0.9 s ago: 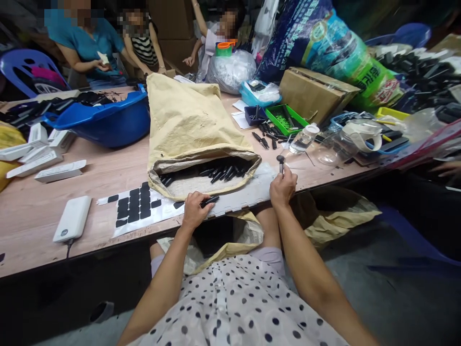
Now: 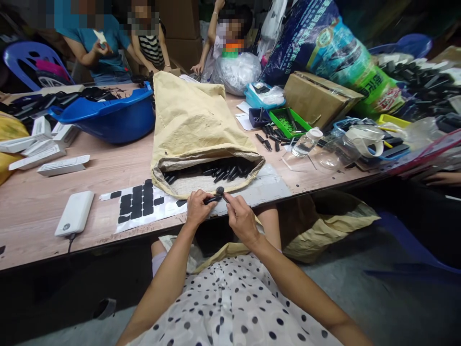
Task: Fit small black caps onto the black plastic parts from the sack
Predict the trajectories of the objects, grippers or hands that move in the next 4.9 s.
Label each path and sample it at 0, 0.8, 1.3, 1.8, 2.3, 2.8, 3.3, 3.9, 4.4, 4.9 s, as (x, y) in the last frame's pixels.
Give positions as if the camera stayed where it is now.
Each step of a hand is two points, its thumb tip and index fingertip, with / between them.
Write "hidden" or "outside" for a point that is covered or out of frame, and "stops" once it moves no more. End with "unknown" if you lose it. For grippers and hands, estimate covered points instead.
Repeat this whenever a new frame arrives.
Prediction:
small hammer: (223, 195) (275, 169) (274, 170) (273, 168) (274, 169) (254, 183) (214, 196) (231, 187) (273, 171) (272, 170)
black plastic part: (212, 199) (212, 199) (206, 210) hidden hidden hidden hidden hidden hidden hidden
black plastic part: hidden hidden hidden (171, 181) (209, 199) (209, 198) (206, 199) (210, 199) (210, 198) (211, 217)
left hand: (213, 202)/(214, 198) (214, 203)/(213, 199) (208, 206)/(206, 200) (173, 180)/(169, 181) (209, 202)/(208, 198) (209, 202)/(209, 197) (209, 203)/(210, 198) (209, 203)/(210, 198) (209, 200)/(210, 198) (215, 217)/(215, 215)
right hand: (230, 204)/(222, 194) (276, 178)/(275, 171) (274, 177)/(273, 172) (273, 177)/(272, 171) (274, 177)/(272, 171) (253, 193)/(251, 184) (222, 205)/(214, 195) (238, 197)/(231, 186) (276, 182)/(273, 173) (273, 179)/(272, 173)

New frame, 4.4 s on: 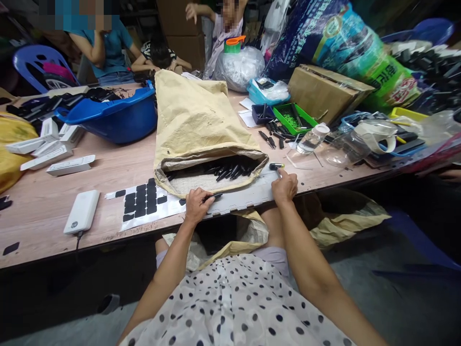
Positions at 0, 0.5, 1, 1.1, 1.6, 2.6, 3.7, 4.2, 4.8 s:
small hammer: (277, 169) (276, 168) (274, 168) (273, 169) (275, 168) (284, 172) (228, 193) (284, 170) (278, 169)
black plastic part: (212, 196) (214, 215) hidden hidden hidden hidden hidden hidden hidden
black plastic part: hidden hidden hidden hidden (215, 197) (216, 197) (215, 197) (216, 198) (224, 225)
left hand: (212, 198)/(213, 196) (218, 215)/(218, 213) (208, 173)/(208, 169) (207, 173)/(207, 170) (214, 201)/(214, 197) (213, 201)/(214, 195) (213, 201)/(214, 196) (215, 202)/(214, 196) (222, 228)/(223, 222)
right hand: (280, 180)/(277, 171) (276, 177)/(276, 171) (274, 177)/(274, 171) (274, 177)/(274, 171) (275, 176)/(274, 170) (278, 182)/(280, 172) (234, 201)/(228, 192) (283, 180)/(283, 170) (278, 178)/(278, 170)

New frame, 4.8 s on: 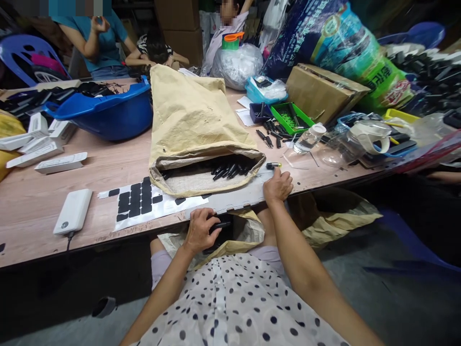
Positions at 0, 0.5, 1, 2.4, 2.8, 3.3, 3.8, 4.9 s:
small hammer: (274, 168) (272, 167) (272, 168) (216, 197) (218, 194) (276, 166) (267, 163) (265, 164)
left hand: (218, 227)/(219, 221) (220, 168)/(217, 168) (210, 191)/(210, 188) (209, 199)/(211, 194) (208, 199)/(211, 194) (209, 199)/(208, 196) (207, 197)/(205, 196) (213, 206)/(213, 202)
right hand: (274, 177)/(274, 169) (272, 176)/(272, 169) (272, 176)/(272, 170) (223, 205)/(214, 195) (226, 202)/(218, 194) (275, 174)/(274, 164) (269, 173)/(267, 165) (270, 173)/(266, 165)

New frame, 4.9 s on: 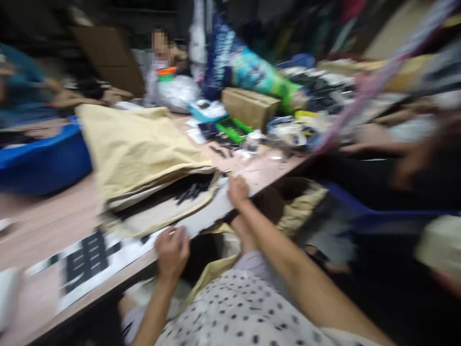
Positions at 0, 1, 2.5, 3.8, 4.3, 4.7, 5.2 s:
left hand: (186, 232)/(187, 228) (183, 202)/(181, 200) (183, 224)/(181, 222) (185, 214)/(164, 202) (185, 224)/(184, 221) (185, 224)/(185, 221) (182, 224)/(181, 219)

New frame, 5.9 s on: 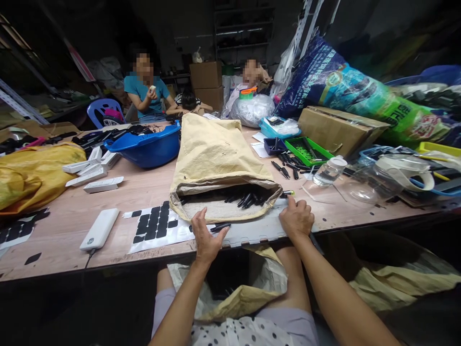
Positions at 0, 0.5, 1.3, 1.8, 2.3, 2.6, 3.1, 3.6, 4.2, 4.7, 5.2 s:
small hammer: (288, 196) (287, 195) (286, 195) (288, 196) (287, 195) (297, 198) (228, 228) (237, 228) (299, 199) (292, 194) (291, 192)
left hand: (224, 224)/(205, 209) (230, 204)/(210, 187) (301, 258)/(297, 233) (215, 230)/(216, 226) (220, 230)/(220, 224) (221, 229)/(221, 224) (223, 231)/(224, 227) (223, 231)/(225, 227) (223, 232)/(223, 228) (226, 236)/(225, 233) (232, 293)/(237, 288)
right hand: (288, 207)/(288, 198) (287, 207)/(287, 197) (286, 207)/(286, 197) (287, 207)/(288, 197) (289, 206)/(288, 196) (293, 209)/(292, 198) (236, 239)/(227, 226) (243, 236)/(235, 224) (299, 206)/(299, 198) (294, 200)/(291, 197) (293, 199)/(290, 196)

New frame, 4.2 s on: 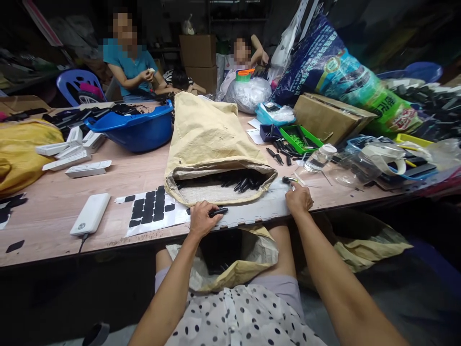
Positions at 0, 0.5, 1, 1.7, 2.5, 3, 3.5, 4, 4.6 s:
small hammer: (290, 184) (284, 179) (283, 178) (283, 178) (290, 178) (283, 177) (281, 177) (292, 179) (227, 209)
left hand: (218, 215)/(219, 211) (222, 219)/(221, 216) (226, 268)/(230, 264) (239, 186)/(237, 185) (220, 211)/(220, 208) stops
right hand: (290, 190)/(290, 183) (285, 185)/(283, 183) (285, 184)/(282, 181) (284, 184)/(280, 182) (289, 187)/(288, 182) (285, 187)/(283, 181) (284, 184)/(281, 182) (286, 187)/(285, 178) (234, 217)/(226, 205)

